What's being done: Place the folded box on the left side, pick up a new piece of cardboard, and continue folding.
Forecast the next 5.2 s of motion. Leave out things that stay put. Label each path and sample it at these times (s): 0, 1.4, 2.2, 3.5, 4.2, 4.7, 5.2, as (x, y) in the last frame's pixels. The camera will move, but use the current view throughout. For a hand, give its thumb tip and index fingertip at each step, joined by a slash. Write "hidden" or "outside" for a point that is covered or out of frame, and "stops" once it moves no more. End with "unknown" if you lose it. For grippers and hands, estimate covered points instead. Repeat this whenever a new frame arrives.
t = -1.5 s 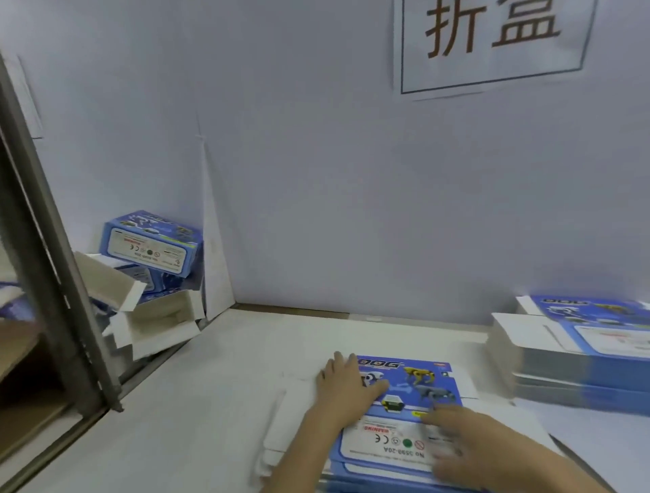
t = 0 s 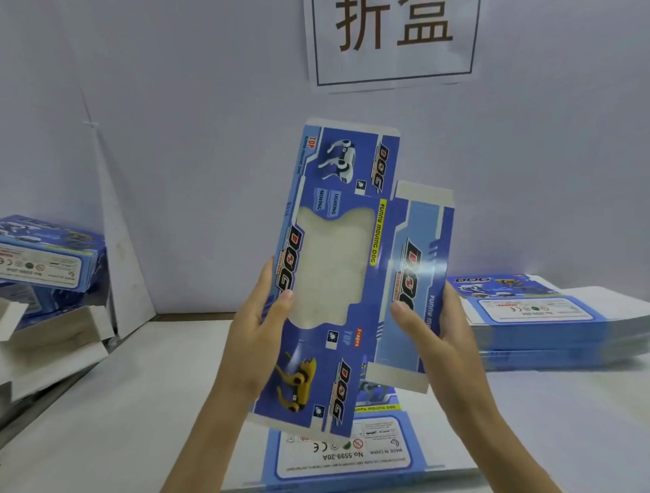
blue robot dog toy box: (345, 280) (363, 330) (399, 299) (353, 265) (387, 297) (362, 303) (364, 310)
left hand: (291, 290)/(280, 250) (308, 310)/(310, 302) (342, 299)/(305, 253) (348, 362)/(305, 258) (362, 367)/(345, 276) (371, 359)/(343, 270) (376, 362)/(344, 271)
right hand: (396, 299)/(411, 267) (396, 344)/(389, 326) (417, 292)/(413, 284) (457, 261)/(396, 268) (461, 266)/(399, 261) (446, 275)/(437, 243) (429, 282)/(395, 276)

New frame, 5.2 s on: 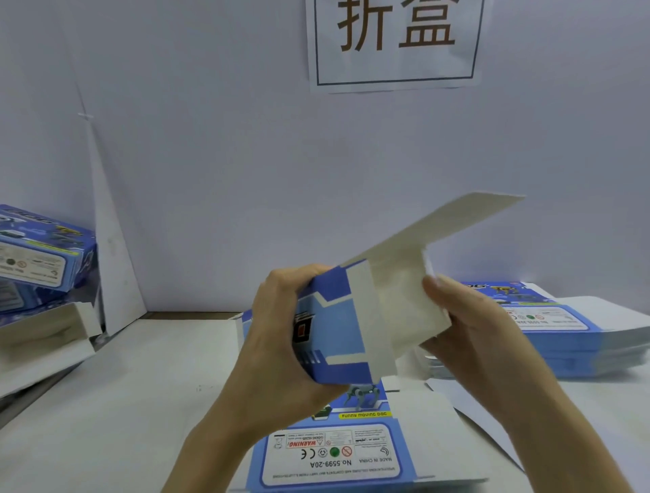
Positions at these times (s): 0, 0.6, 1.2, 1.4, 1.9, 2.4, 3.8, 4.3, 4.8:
blue robot dog toy box: (355, 315) (359, 314) (389, 318) (380, 314) (354, 319) (341, 327) (374, 310) (331, 306) (327, 313)
left hand: (366, 370)/(335, 274) (360, 375)/(337, 278) (368, 393)/(334, 257) (360, 348)/(341, 262) (336, 326)/(326, 293) (281, 301)/(280, 340) unknown
right hand: (423, 288)/(389, 281) (414, 295)/(410, 313) (439, 303)/(455, 339) (426, 304)/(444, 340) (406, 306)/(424, 344) (383, 311)/(395, 331) (462, 275)/(441, 268) (432, 290)/(429, 291) (462, 281)/(464, 252)

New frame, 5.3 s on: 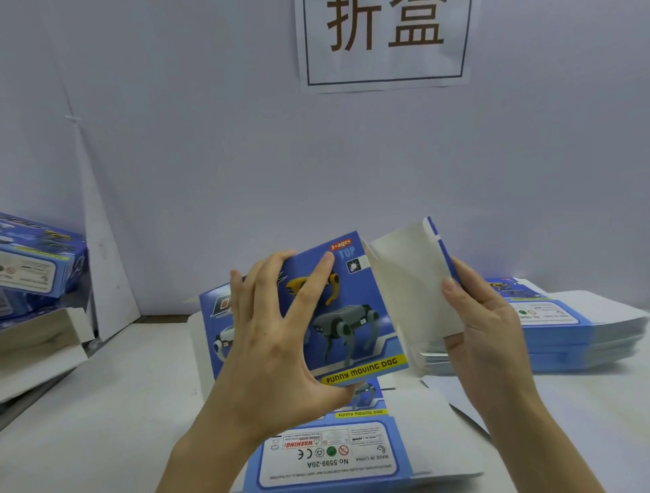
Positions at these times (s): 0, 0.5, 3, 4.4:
blue robot dog toy box: (310, 320) (314, 331) (289, 324) (355, 277)
left hand: (368, 380)/(330, 251) (369, 397)/(344, 271) (367, 370)/(317, 252) (310, 295)/(268, 240)
right hand: (442, 281)/(434, 255) (459, 267)/(423, 292) (397, 389)/(376, 261) (385, 303)/(458, 240)

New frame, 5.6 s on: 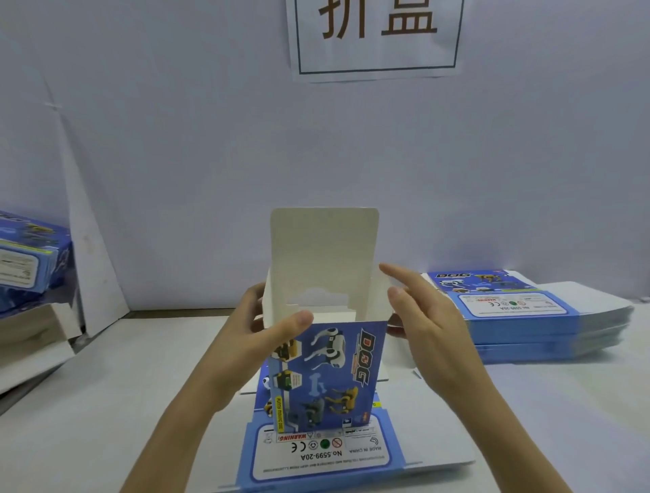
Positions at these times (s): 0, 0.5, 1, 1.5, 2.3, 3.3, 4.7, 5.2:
blue robot dog toy box: (325, 351) (318, 354) (320, 354) (318, 370) (318, 366) (309, 364) (322, 366) (321, 362)
left hand: (303, 320)/(286, 279) (308, 305)/(287, 288) (304, 293)/(296, 288) (250, 299)/(260, 298) (247, 301)/(249, 303) (380, 400)/(240, 312) (371, 397)/(260, 313) (366, 395)/(261, 312)
right hand: (393, 283)/(375, 262) (382, 296)/(371, 334) (367, 290)/(382, 319) (373, 303)/(374, 310) (373, 299)/(375, 306) (337, 324)/(353, 328) (373, 250)/(375, 252) (411, 265)/(377, 283)

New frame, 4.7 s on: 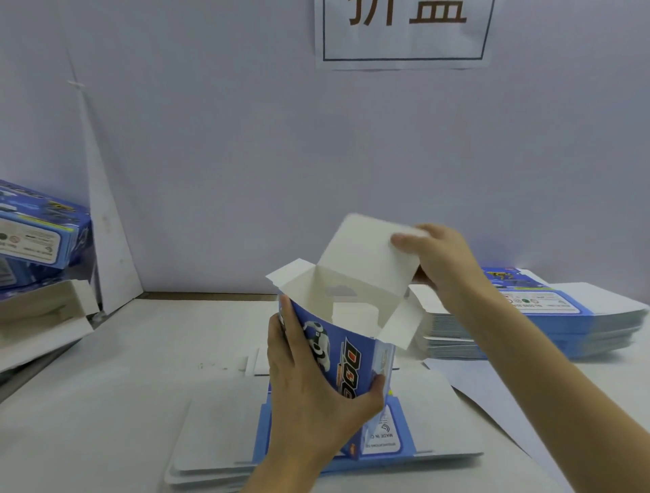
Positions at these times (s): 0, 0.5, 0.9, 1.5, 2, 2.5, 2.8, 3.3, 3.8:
blue robot dog toy box: (340, 351) (348, 344) (349, 346) (343, 350) (344, 344) (338, 344) (348, 336) (357, 335) (344, 331)
left hand: (389, 382)/(283, 296) (384, 380)/(284, 295) (382, 376)/(286, 296) (387, 379)/(285, 296) (383, 378)/(291, 299) (384, 373)/(277, 294) (389, 361)/(267, 290) (340, 361)/(324, 333) (317, 351)/(322, 360)
right hand: (392, 240)/(395, 242) (428, 257)/(394, 274) (379, 234)/(376, 207) (385, 216)/(380, 231) (367, 245)/(371, 247) (419, 209)/(407, 208) (361, 388)/(379, 311) (358, 380)/(377, 325) (356, 380)/(380, 322)

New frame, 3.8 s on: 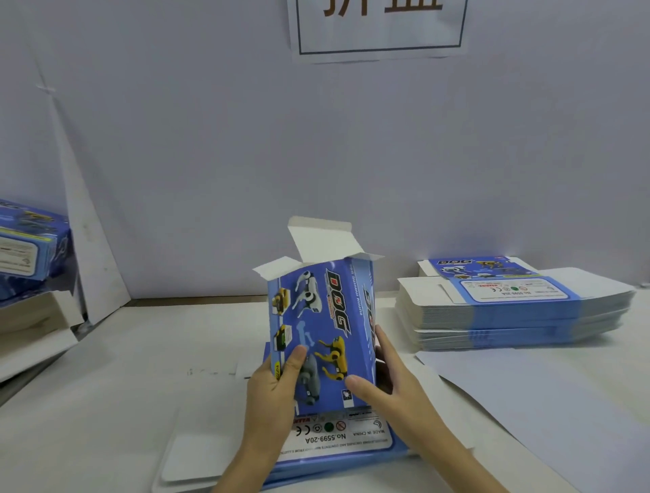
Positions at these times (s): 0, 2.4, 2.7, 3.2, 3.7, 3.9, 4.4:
blue robot dog toy box: (321, 330) (340, 309) (327, 296) (153, 261) outside outside hidden
blue robot dog toy box: (327, 432) (327, 432) (327, 432) (327, 432) (327, 432) (285, 406) (311, 405)
left hand: (304, 351)/(310, 360) (320, 343)/(305, 295) (306, 312)/(309, 298) (188, 278)/(193, 284) (248, 323)/(248, 310) (299, 372)/(272, 345) (298, 361)/(269, 341)
right hand: (344, 378)/(368, 318) (365, 340)/(359, 308) (362, 338)/(364, 295) (359, 349)/(351, 315) (330, 380)/(325, 365) (329, 391)/(324, 364) (359, 385)/(355, 369)

